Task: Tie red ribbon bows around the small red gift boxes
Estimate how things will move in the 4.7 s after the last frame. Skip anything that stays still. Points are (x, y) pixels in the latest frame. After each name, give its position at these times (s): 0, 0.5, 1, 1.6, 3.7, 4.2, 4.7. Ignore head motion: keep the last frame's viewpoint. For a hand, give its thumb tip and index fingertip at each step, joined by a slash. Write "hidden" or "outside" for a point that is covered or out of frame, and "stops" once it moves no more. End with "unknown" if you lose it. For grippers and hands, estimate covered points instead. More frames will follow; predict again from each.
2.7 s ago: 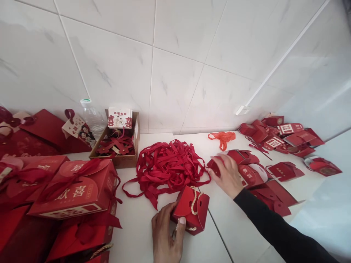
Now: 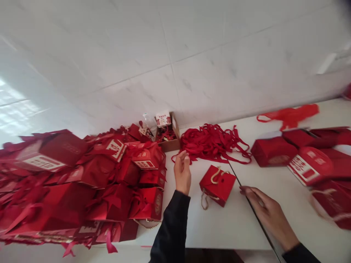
small red gift box with gold rope handles: (218, 185) (215, 194) (206, 199) (206, 189) stops
red ribbon strip: hidden hidden hidden hidden (253, 192) (247, 189) (216, 224)
left hand: (188, 155)/(188, 153) (208, 197)/(201, 180) (192, 206)/(188, 196) (182, 205)/(179, 194) unknown
right hand: (246, 192)/(241, 192) (233, 203)/(229, 188) (221, 191)/(222, 190) (231, 169)/(232, 168) (273, 174)/(263, 171) (220, 219)/(207, 198) (226, 228)/(216, 216)

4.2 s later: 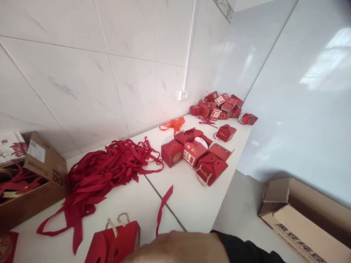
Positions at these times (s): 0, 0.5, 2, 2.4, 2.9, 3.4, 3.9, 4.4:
small red gift box with gold rope handles: (114, 246) (114, 246) outside outside outside outside outside outside
red ribbon strip: (162, 212) outside (156, 246) (152, 249) (149, 259) (149, 261) outside outside
right hand: outside outside (147, 232)/(156, 247) (146, 228)/(159, 244) (152, 248)/(137, 247) (158, 254)/(137, 260) outside outside

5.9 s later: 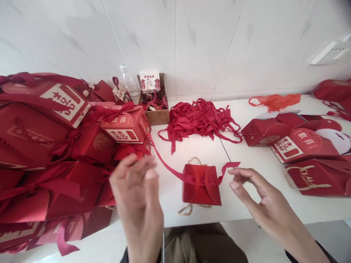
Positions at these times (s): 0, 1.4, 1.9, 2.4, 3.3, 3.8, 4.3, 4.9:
red ribbon strip: (189, 178) (201, 159) (206, 177) (199, 177) (205, 179) (203, 178) (201, 179) (204, 178)
left hand: (149, 168)/(137, 161) (214, 167)/(212, 184) (212, 172)/(207, 177) (200, 172)/(210, 167) (179, 178)/(182, 182) (175, 182)/(167, 192) (172, 182)/(165, 198) (184, 169)/(190, 167)
right hand: (231, 182)/(229, 179) (205, 172)/(193, 157) (231, 206)/(225, 205) (207, 167)/(205, 172) (239, 170)/(238, 174) (226, 181)/(223, 185) (227, 183)/(226, 191) (222, 176)/(210, 166)

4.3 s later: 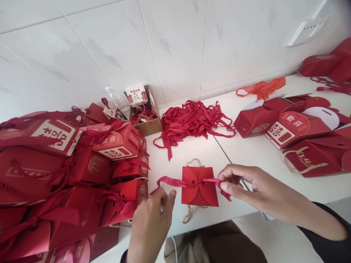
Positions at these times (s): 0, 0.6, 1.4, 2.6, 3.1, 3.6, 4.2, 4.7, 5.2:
left hand: (171, 190)/(167, 207) (177, 176)/(182, 173) (179, 170)/(185, 164) (194, 196)/(198, 184) (192, 185)/(198, 186) (189, 189)/(186, 171) (193, 193)/(188, 172) (193, 193)/(190, 174) (187, 189)/(188, 181)
right hand: (220, 183)/(221, 190) (211, 177)/(202, 168) (209, 170)/(200, 169) (209, 183)/(210, 187) (207, 182)/(207, 189) (210, 173)/(206, 176) (204, 182)/(203, 189) (205, 181)/(204, 185) (211, 175)/(205, 171)

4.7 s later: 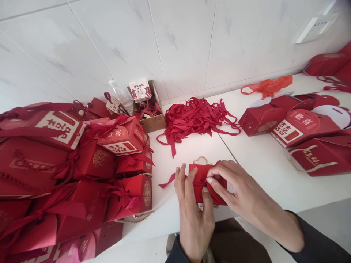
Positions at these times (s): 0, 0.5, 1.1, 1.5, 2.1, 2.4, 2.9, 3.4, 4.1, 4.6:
red ribbon strip: (205, 182) (205, 179) (206, 178) (203, 179) (202, 175) (202, 171) (208, 172) (210, 179) (208, 175) (209, 180)
left hand: (199, 189)/(196, 170) (193, 185)/(194, 177) (181, 187)/(182, 180) (180, 181)/(183, 183) (194, 171)/(190, 160) (205, 175)/(208, 171) (203, 170)/(211, 173) (219, 180)/(228, 178) (207, 165)/(215, 167) (212, 178)/(211, 179)
right hand: (212, 177)/(211, 182) (219, 171)/(212, 167) (229, 174)/(226, 171) (228, 175)/(229, 180) (209, 171)/(205, 176) (212, 171)/(205, 168) (222, 166)/(219, 170) (211, 172)/(211, 176) (218, 175)/(214, 179) (218, 177)/(208, 163)

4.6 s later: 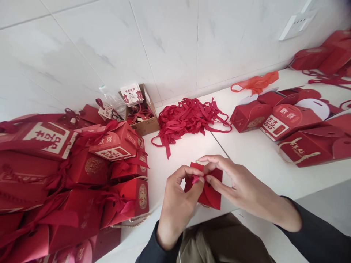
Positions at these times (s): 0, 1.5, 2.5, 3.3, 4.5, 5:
small red gift box with gold rope handles: (204, 186) (204, 185) (205, 182) (211, 179) (211, 183) (211, 185)
red ribbon strip: (200, 179) (208, 182) (204, 178) (208, 179) (213, 184) (215, 188)
left hand: (203, 177)/(202, 178) (198, 194)/(208, 192) (190, 170)/(192, 174) (204, 162)/(203, 164) (202, 186)/(210, 175) (202, 181)/(208, 181)
right hand: (209, 175)/(199, 162) (211, 164)/(212, 169) (206, 158)/(204, 158) (222, 178)/(223, 182) (222, 188)/(222, 191) (226, 190)/(225, 193)

